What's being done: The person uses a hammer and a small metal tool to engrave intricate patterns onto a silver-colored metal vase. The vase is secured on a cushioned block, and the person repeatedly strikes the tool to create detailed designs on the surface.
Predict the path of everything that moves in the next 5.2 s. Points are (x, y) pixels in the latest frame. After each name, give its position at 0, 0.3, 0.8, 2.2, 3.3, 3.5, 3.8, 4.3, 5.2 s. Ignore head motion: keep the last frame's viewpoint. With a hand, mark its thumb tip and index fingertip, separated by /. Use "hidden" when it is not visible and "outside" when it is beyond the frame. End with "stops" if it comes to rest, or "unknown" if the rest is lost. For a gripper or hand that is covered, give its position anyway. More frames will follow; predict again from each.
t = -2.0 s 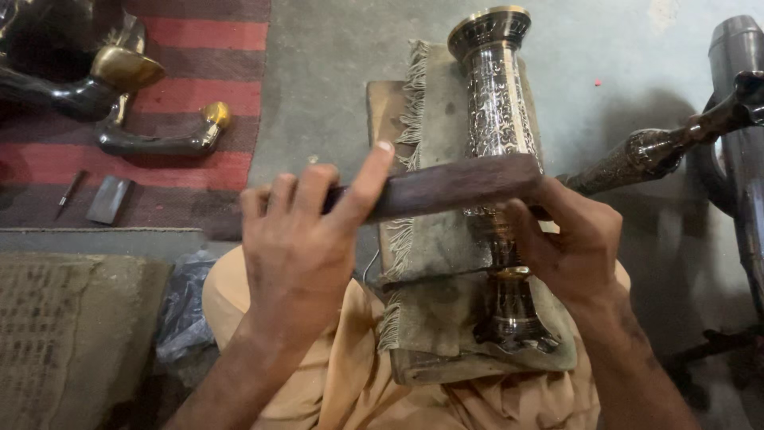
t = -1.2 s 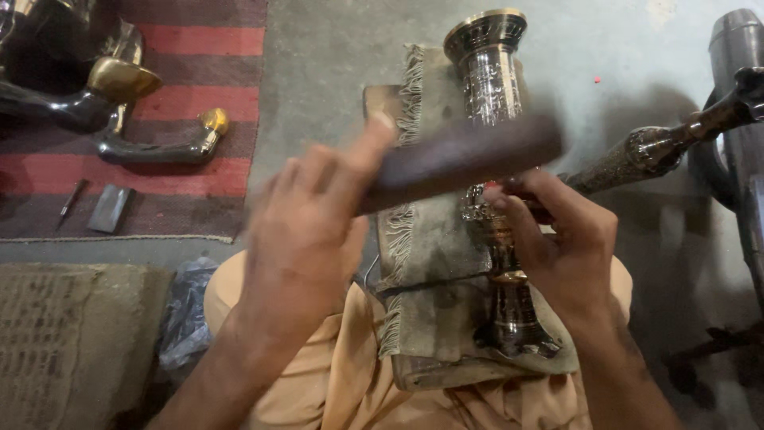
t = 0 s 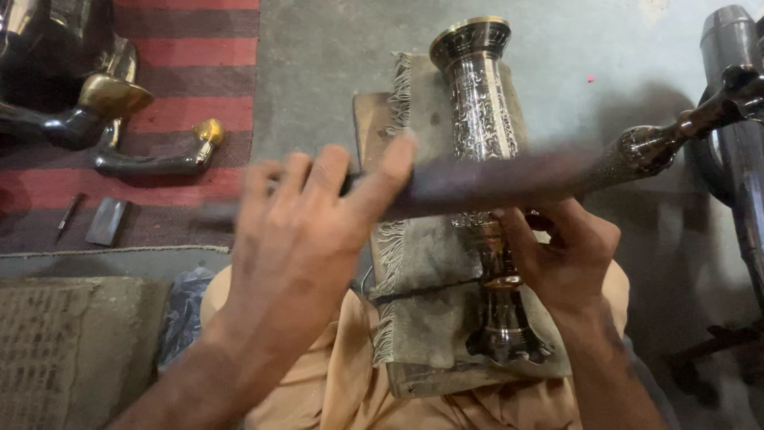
dark wooden mallet stick: (396, 192) (382, 194) (407, 174) (417, 164) (455, 166) (453, 169) (404, 159) (454, 145) (453, 137)
small metal engraving chisel: (531, 219) (535, 220) (536, 213) (551, 207) (559, 224) (558, 225) (557, 222) (565, 206) (574, 203)
left hand: (359, 195)/(409, 142) (368, 193)/(407, 145) (377, 197)/(398, 126) (391, 161)/(444, 103) (422, 172)/(468, 112) (414, 178)/(463, 115) (402, 158)/(465, 108) (420, 148)/(505, 85) (428, 128)/(498, 86)
right hand: (502, 205)/(515, 180) (506, 207)/(513, 182) (510, 201)/(515, 177) (531, 203)/(539, 191) (529, 204)/(542, 187) (533, 204)/(542, 183) (530, 207)/(538, 182) (542, 199)/(545, 184) (558, 202)/(568, 189)

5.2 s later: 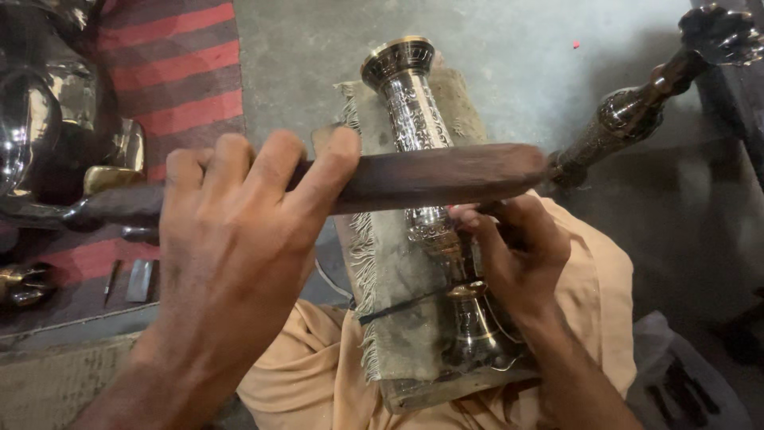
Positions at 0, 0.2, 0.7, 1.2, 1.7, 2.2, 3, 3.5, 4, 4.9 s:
dark wooden mallet stick: (316, 189) (396, 185) (311, 195) (348, 192) (340, 186) (405, 167) (307, 280) (306, 265) (296, 294) (323, 243)
small metal engraving chisel: (489, 209) (492, 220) hidden hidden hidden hidden (406, 190) (404, 197) (431, 182) (433, 203)
left hand: (299, 183)/(337, 138) (337, 197)/(377, 127) (338, 200)/(374, 148) (341, 193)/(377, 136) (333, 182)/(392, 128) (374, 183)/(410, 98) (341, 297)/(315, 265) (316, 290)/(280, 230) (318, 304)/(281, 252) (318, 263)/(301, 199)
right hand: (476, 210)/(480, 198) (472, 213)/(485, 198) (477, 215)/(482, 196) (476, 219)/(476, 204) (482, 215)/(477, 205) (481, 209)/(475, 199) (412, 214)/(398, 184) (415, 217)/(388, 201) (436, 207)/(419, 193) (449, 215)/(422, 198)

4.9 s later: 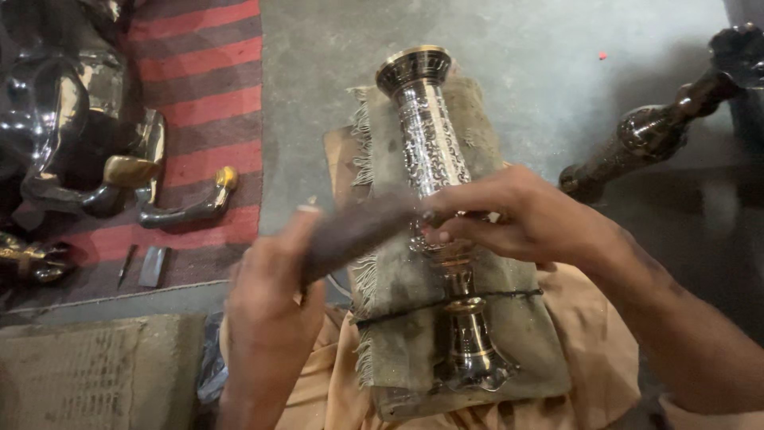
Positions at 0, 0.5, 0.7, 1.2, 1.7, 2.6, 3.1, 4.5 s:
dark wooden mallet stick: (318, 252) (292, 256) (294, 250) (312, 239) (316, 238) (336, 258) (340, 258) (335, 231)
small metal engraving chisel: (432, 217) (438, 200) (437, 205) (437, 203) (444, 205) (464, 210) hidden (460, 204)
left hand: (312, 270)/(298, 208) (310, 275)/(276, 203) (314, 271)/(281, 195) (315, 263)/(298, 191) (307, 257)/(306, 196) (366, 272)/(337, 218) (324, 251)/(329, 200) (326, 252)/(334, 184)
right hand: (448, 231)/(421, 212) (441, 224)/(429, 196) (442, 226)/(427, 200) (445, 221)/(426, 198) (443, 222)/(425, 206) (469, 228)/(452, 206) (468, 240)/(456, 237) (469, 221)/(453, 206)

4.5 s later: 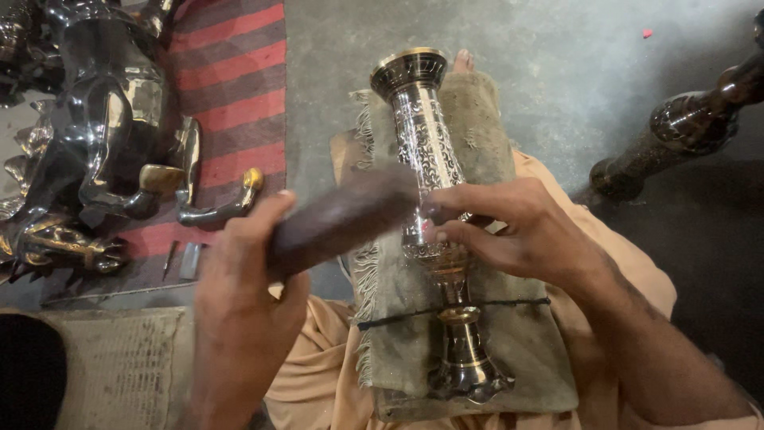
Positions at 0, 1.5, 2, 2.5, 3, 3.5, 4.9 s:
dark wooden mallet stick: (298, 245) (328, 262) (331, 239) (299, 239) (331, 231) (325, 227) (317, 228)
small metal engraving chisel: (436, 215) (461, 211) (459, 211) (457, 210) hidden hidden (481, 205)
left hand: (295, 264)/(291, 202) (368, 274)/(343, 233) (313, 251)/(325, 181) (311, 269)/(301, 194) (315, 253)/(326, 181) (317, 241)/(326, 176) (301, 255)/(311, 189)
right hand: (445, 232)/(428, 217) (466, 231)/(446, 207) (469, 237)/(454, 235) (460, 234)/(447, 211) (466, 227)/(449, 215) (464, 229)/(452, 221) (477, 221)/(465, 214)

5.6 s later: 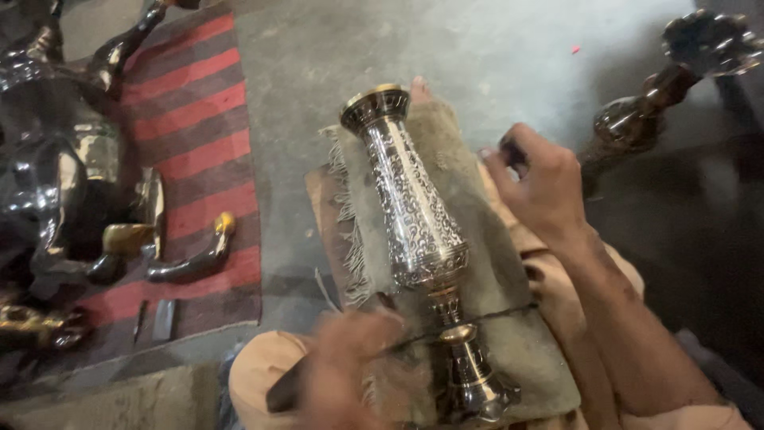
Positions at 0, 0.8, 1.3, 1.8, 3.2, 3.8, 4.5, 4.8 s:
dark wooden mallet stick: (328, 352) (318, 361) (323, 362) (275, 343) (229, 328) (223, 307) (277, 293) (249, 293)
small metal engraving chisel: (509, 158) (492, 250) (418, 275) (406, 277) (439, 285) (433, 282) (445, 281) (451, 279)
left hand: (408, 362)/(390, 319) (500, 419)/(504, 406) (325, 380)/(316, 349) (296, 374)/(264, 300) (232, 323)/(233, 277) (236, 293)/(247, 249) (254, 309)/(257, 252) (256, 284)/(282, 231)
right hand: (488, 153)/(508, 162) (485, 257)/(486, 232) (412, 286)/(404, 263) (400, 287)/(398, 268) (418, 283)/(416, 272) (413, 274)/(408, 252) (422, 270)/(419, 253) (427, 271)/(433, 251)

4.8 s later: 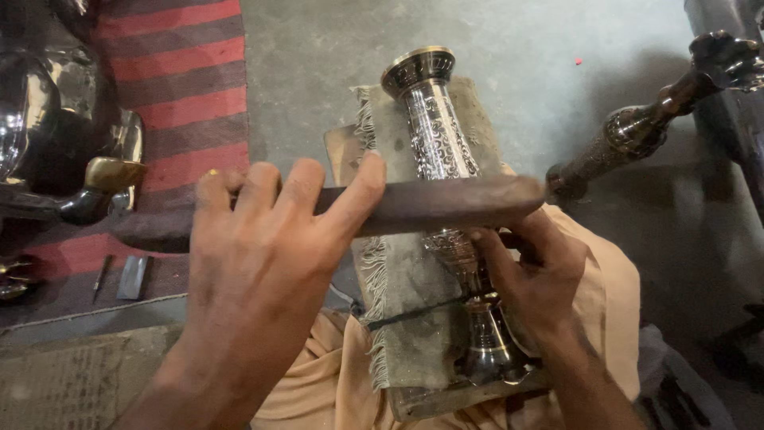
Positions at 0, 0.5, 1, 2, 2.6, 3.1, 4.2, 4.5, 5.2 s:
dark wooden mallet stick: (334, 214) (377, 214) (346, 214) (371, 201) (442, 180) (368, 187) (363, 178) (385, 175) (366, 212)
small metal engraving chisel: (504, 238) (509, 243) (509, 239) (520, 220) (525, 233) (520, 239) (527, 234) (530, 232) (594, 169)
left hand: (332, 210)/(377, 153) (333, 211)/(374, 164) (337, 208)/(364, 161) (337, 229)/(373, 149) (395, 190)/(443, 123) (382, 186)/(426, 144) (372, 173)/(427, 130) (360, 180)/(425, 125) (341, 245)/(366, 168)
right hand: (479, 228)/(487, 209) (479, 230)/(484, 214) (484, 225)/(483, 209) (506, 214)/(508, 201) (499, 224)/(514, 209) (495, 227)/(503, 215) (501, 231)/(505, 208) (511, 221)/(510, 202) (585, 169)/(583, 154)

